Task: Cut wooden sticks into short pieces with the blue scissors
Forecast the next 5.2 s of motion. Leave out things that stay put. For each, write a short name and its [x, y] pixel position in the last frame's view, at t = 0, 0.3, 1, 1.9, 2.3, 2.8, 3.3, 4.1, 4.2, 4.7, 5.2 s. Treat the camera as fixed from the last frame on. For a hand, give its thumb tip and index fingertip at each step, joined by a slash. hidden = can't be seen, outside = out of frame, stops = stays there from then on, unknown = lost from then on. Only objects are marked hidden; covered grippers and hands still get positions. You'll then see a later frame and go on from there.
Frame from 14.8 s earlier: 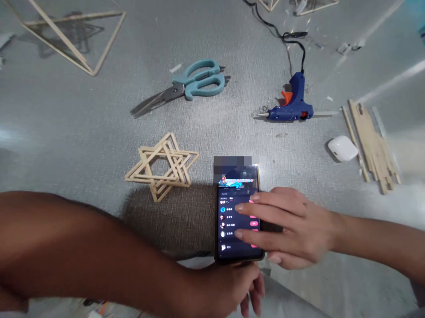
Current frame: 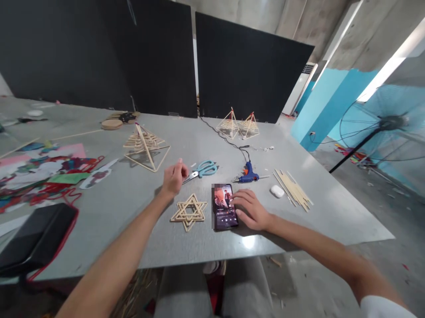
left hand: [184, 158]/[186, 178] [187, 166]/[186, 183] [183, 163]/[184, 181] [194, 171]/[194, 181] [212, 197]/[221, 190] [213, 221]/[216, 177] [212, 238]/[218, 181] [212, 238]/[218, 182] [212, 237]/[218, 182] [213, 237]/[219, 182] [215, 235]/[223, 185]
right hand: [236, 215]/[229, 205] [239, 223]/[229, 222] [238, 223]/[230, 226] [240, 210]/[229, 209] [243, 201]/[232, 202] [241, 200]/[234, 190] [239, 204]/[233, 187] [235, 210]/[233, 190] [233, 213]/[233, 190] [238, 207]/[233, 195] [240, 204]/[233, 197]

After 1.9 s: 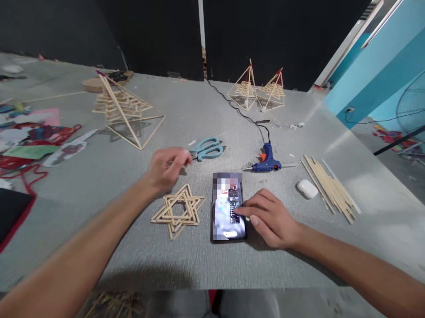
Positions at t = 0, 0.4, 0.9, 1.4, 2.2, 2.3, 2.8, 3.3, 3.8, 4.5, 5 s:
black smartphone: [228, 208] [228, 208] [228, 208] [228, 208] [228, 208] [228, 208] [231, 207] [236, 214] stops
left hand: [187, 153]/[189, 167] [211, 196]/[226, 182] [211, 229]/[220, 164] [209, 248]/[223, 170] [209, 248]/[222, 171] [210, 248]/[222, 171] [210, 248]/[224, 172] [213, 245]/[229, 176] [212, 245]/[228, 176] [211, 252]/[228, 177] [211, 247]/[227, 176]
right hand: [252, 218]/[236, 213] [257, 206]/[241, 204] [255, 201]/[246, 185] [251, 206]/[244, 182] [245, 214]/[243, 186] [242, 217]/[244, 186] [249, 212]/[244, 194] [252, 206]/[242, 195] [252, 208]/[237, 200] [255, 205]/[247, 188] [250, 213]/[249, 187]

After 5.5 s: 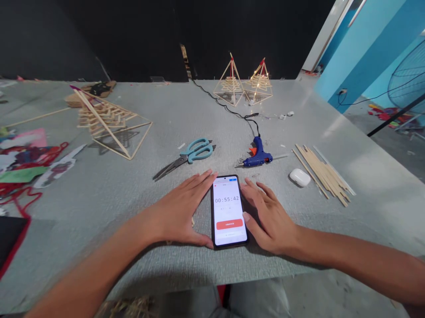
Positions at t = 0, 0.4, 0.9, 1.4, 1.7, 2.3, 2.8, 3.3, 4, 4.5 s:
right hand: [244, 216]/[239, 188] [245, 215]/[239, 186] [246, 213]/[239, 187] [247, 213]/[238, 191] [246, 213]/[238, 192] [244, 215]/[237, 194] [245, 212]/[238, 192] [246, 208]/[238, 192] [244, 214]/[236, 194] [244, 210]/[236, 194]

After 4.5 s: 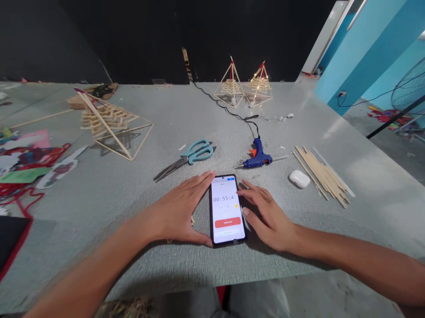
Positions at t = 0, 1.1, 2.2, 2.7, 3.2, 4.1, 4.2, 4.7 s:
right hand: [244, 211]/[236, 195] [244, 211]/[236, 196] [245, 213]/[236, 196] [245, 210]/[236, 195] [245, 210]/[236, 195] [246, 217]/[234, 204] stops

